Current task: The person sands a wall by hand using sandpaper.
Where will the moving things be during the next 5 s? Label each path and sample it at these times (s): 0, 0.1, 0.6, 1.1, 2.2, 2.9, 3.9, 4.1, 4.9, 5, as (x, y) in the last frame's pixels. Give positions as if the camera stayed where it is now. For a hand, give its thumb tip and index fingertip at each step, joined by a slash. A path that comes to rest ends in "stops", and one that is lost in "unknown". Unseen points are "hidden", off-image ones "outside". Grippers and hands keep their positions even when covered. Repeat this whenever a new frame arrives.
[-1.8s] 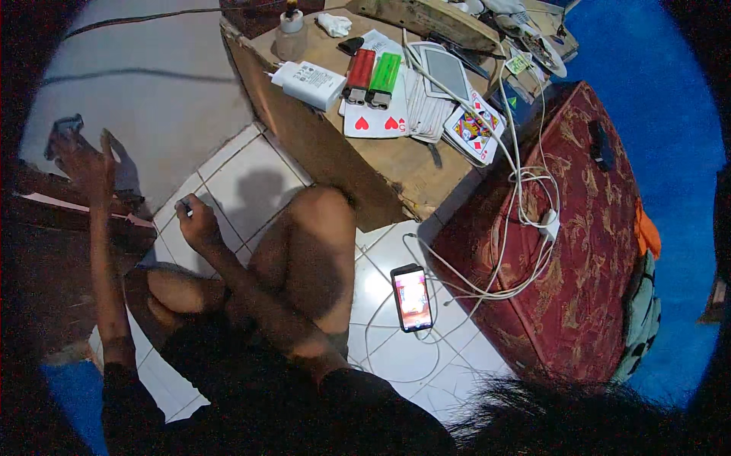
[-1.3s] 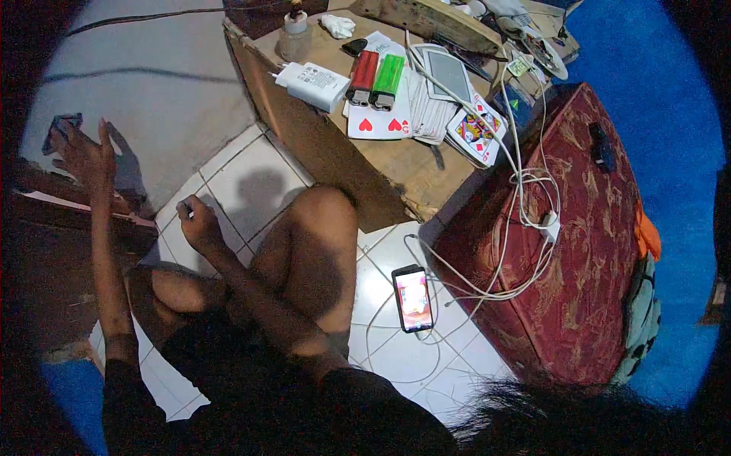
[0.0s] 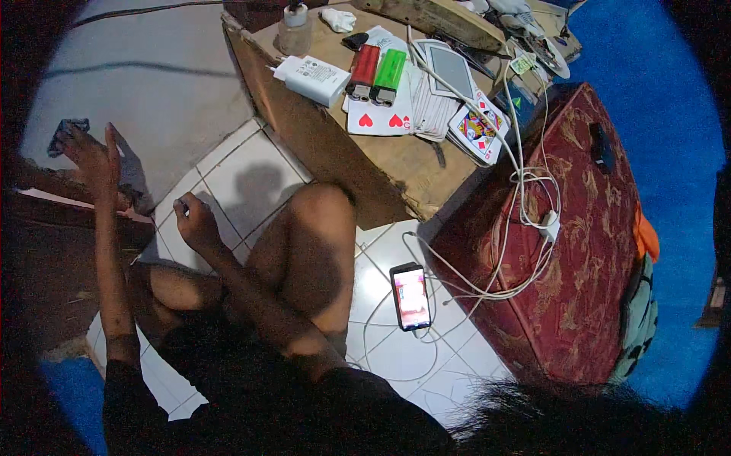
folded dark sandpaper: (67, 133) (79, 115) (73, 128) (57, 106) (64, 104) hidden (77, 105) (74, 108) hidden (65, 85)
left hand: (109, 127)/(70, 126) (118, 118)/(79, 115) (118, 118)/(75, 115) (108, 92)/(61, 96) (114, 95)/(69, 92) (112, 81)/(77, 73) (122, 103)/(84, 92) (121, 103)/(80, 96) unknown
right hand: (175, 201)/(182, 204) (182, 193)/(189, 196) (182, 194)/(189, 200) (185, 191)/(191, 198) (179, 196)/(186, 200) stops

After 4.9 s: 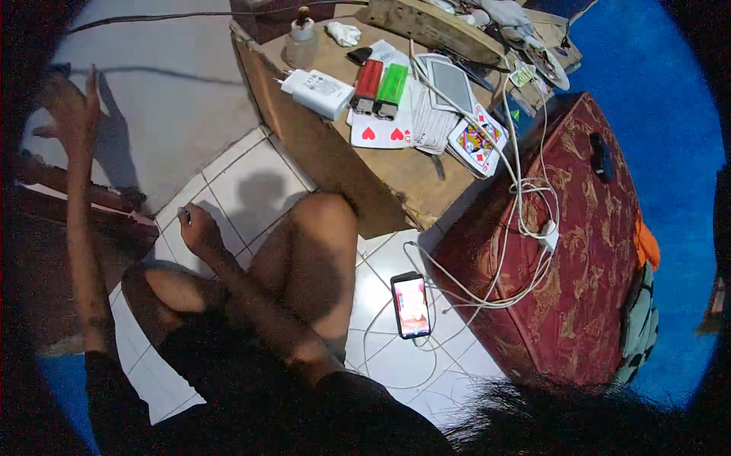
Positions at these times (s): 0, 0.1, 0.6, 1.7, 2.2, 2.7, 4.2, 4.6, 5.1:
folded dark sandpaper: hidden (63, 93) (61, 78) (75, 98) (74, 98) (73, 98) (79, 95) (72, 92) (64, 89)
right hand: (175, 211)/(182, 209) (176, 210)/(182, 208) (175, 211)/(181, 208) (169, 216)/(175, 214) (173, 217)/(179, 213) (170, 218)/(177, 212) (269, 418)/(252, 397) (253, 400)/(242, 376) (160, 282)/(162, 273)

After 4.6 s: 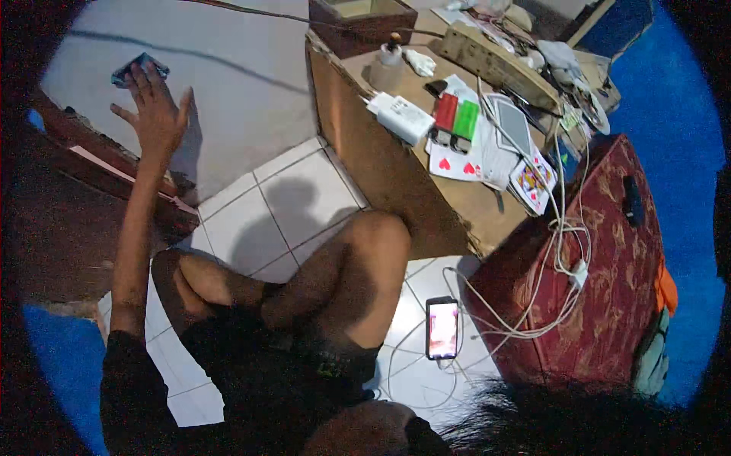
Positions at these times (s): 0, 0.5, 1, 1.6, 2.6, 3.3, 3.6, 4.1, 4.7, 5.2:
folded dark sandpaper: (134, 65) (126, 59) (115, 57) (118, 55) (121, 76) (118, 44) (149, 52) (146, 70) (149, 57) (160, 79)
right hand: (285, 397)/(276, 373) (199, 270)/(203, 261) (221, 268)/(224, 260) (227, 275)/(229, 271) (219, 273)/(222, 270) (236, 267)/(243, 261) (232, 271)/(236, 268) (227, 269)/(229, 267) (231, 265)/(234, 259) (233, 270)/(235, 267)

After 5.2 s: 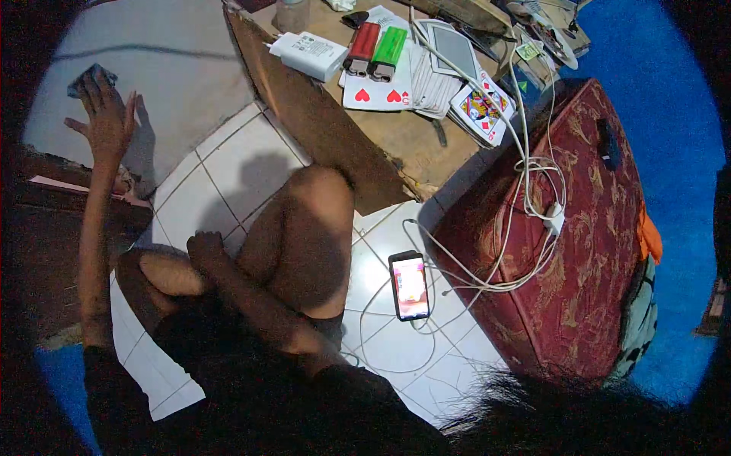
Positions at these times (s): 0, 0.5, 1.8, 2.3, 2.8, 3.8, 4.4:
folded dark sandpaper: (91, 80) (62, 95) hidden hidden (78, 90) (65, 91) (68, 79)
left hand: (133, 86)/(97, 67) (113, 81)/(77, 67) unknown
right hand: (196, 254)/(198, 250) (187, 256)/(189, 255) (209, 242)/(215, 236) (209, 248)/(214, 245) (188, 256)/(190, 250) (202, 250)/(206, 247) (202, 246)/(207, 241)

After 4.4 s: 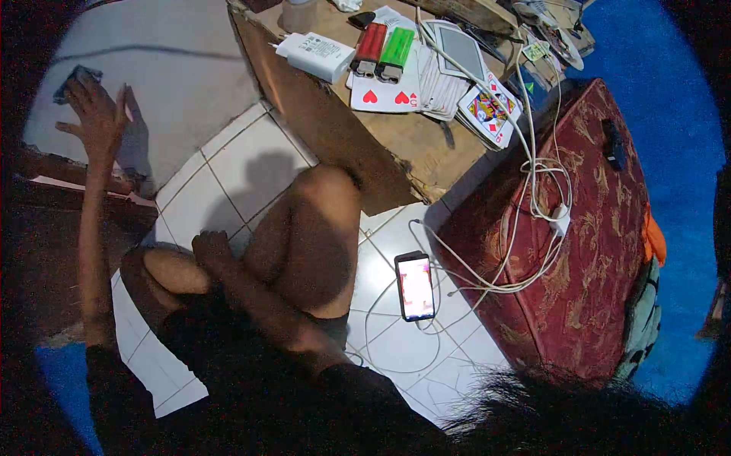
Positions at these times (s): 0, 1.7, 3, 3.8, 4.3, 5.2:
folded dark sandpaper: (77, 82) (76, 60) (95, 88) (68, 92) (82, 82) (68, 80)
left hand: (125, 76)/(82, 64) (81, 94)/(96, 55) (136, 91)/(102, 75) (116, 91)/(82, 74) (129, 85)/(89, 69) (116, 90)/(83, 73)
right hand: (211, 245)/(215, 240) (198, 252)/(204, 248) (202, 254)/(206, 251) (191, 258)/(194, 255) (205, 251)/(207, 246) (204, 251)/(205, 247)

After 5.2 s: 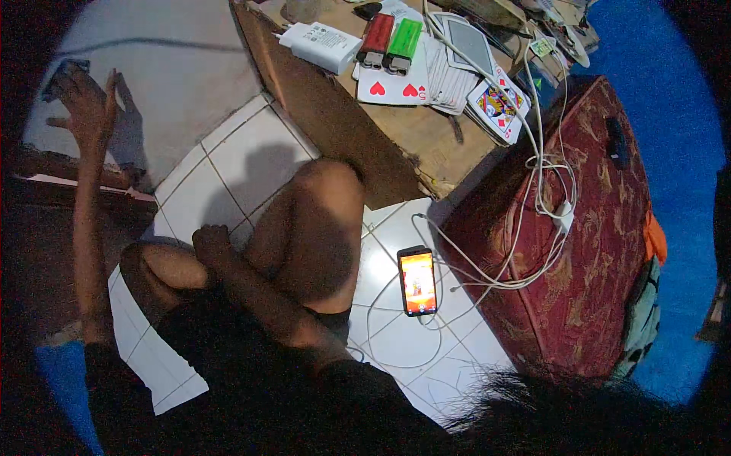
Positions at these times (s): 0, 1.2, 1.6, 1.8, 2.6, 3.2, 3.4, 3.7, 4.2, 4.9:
folded dark sandpaper: (65, 78) (73, 78) (81, 75) (62, 92) (77, 73) hidden (108, 86) hidden (69, 65) hidden
left hand: (114, 86)/(80, 69) (122, 77)/(80, 65) (119, 84)/(88, 67) (119, 85)/(84, 68) (109, 92)/(91, 67) (93, 93)/(79, 66) (137, 98)/(108, 80) (121, 55)/(101, 30) (112, 68)/(80, 50) (110, 62)/(91, 37)
right hand: (204, 247)/(204, 243) (203, 250)/(204, 247) (205, 249)/(208, 247) (199, 250)/(201, 246) (205, 246)/(207, 240) (196, 259)/(199, 256) (204, 250)/(206, 245) (214, 228)/(218, 222) (201, 243)/(203, 242) (203, 246)/(206, 243)

